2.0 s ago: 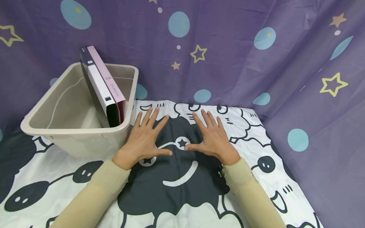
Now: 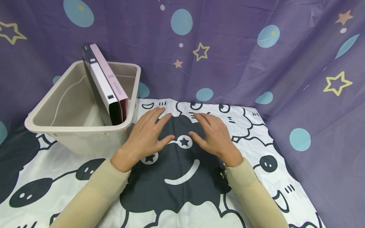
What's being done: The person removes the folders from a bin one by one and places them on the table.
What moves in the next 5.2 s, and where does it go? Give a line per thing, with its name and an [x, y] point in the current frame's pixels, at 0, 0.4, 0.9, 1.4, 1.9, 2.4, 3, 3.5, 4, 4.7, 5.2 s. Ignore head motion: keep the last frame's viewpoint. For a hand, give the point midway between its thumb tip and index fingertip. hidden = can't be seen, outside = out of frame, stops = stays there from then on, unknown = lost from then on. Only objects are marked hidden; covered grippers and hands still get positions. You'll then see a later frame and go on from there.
left hand: [167, 126] [167, 124] [168, 123] [167, 120] [161, 118] [156, 113] [142, 109] [121, 106] [105, 108] [85, 110] [71, 109]
right hand: [188, 124] [187, 124] [185, 126] [184, 124] [180, 121] [176, 117] [173, 116] [169, 112] [164, 109] [158, 107] [154, 103]

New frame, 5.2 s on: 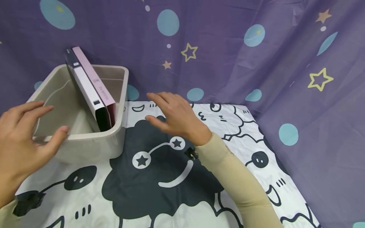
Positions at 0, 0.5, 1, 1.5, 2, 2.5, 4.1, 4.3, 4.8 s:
left hand: [53, 116] [40, 117] [38, 114] [34, 114] [35, 114] [31, 115] unknown
right hand: [143, 106] [136, 103] [132, 101] [129, 97] [128, 95] [125, 93] [104, 89] [102, 88] [95, 90]

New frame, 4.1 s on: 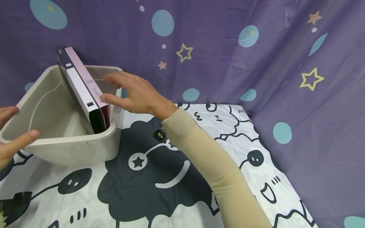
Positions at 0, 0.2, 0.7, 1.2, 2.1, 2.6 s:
right hand: [99, 89] [96, 88] [89, 91] [85, 86] [84, 90] [88, 91]

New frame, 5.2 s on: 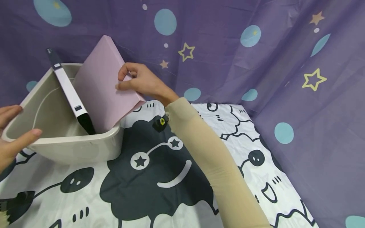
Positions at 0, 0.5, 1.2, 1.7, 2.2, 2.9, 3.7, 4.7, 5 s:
pink folder: [106, 85] [105, 86] [107, 86] [107, 87] [108, 87] [109, 84] [115, 80] [126, 81] [129, 81]
right hand: [115, 84] [112, 84] [116, 81] [116, 82] [116, 81] [120, 78] [130, 75] [142, 74] [147, 75]

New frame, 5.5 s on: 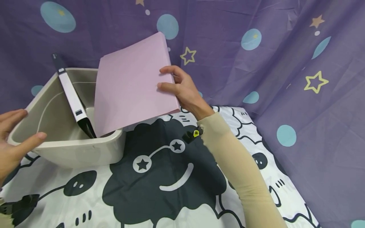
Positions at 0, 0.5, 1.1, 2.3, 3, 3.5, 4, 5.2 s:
pink folder: [135, 84] [140, 85] [148, 89] [156, 93] [164, 99] [169, 104] [170, 107] [168, 118]
right hand: [155, 78] [162, 80] [173, 84] [184, 93] [191, 99] [195, 102] [197, 106] [191, 117]

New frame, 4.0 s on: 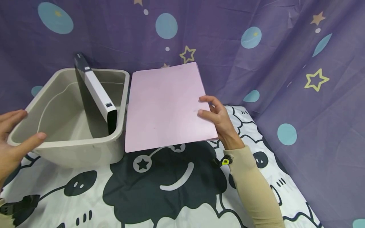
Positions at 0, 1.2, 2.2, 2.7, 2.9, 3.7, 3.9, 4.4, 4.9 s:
pink folder: [169, 106] [167, 117] [164, 121] [163, 123] [163, 125] [161, 129] [160, 130] [160, 132] [160, 133]
right hand: [196, 106] [190, 116] [186, 119] [183, 121] [182, 122] [179, 126] [178, 126] [176, 128] [176, 129]

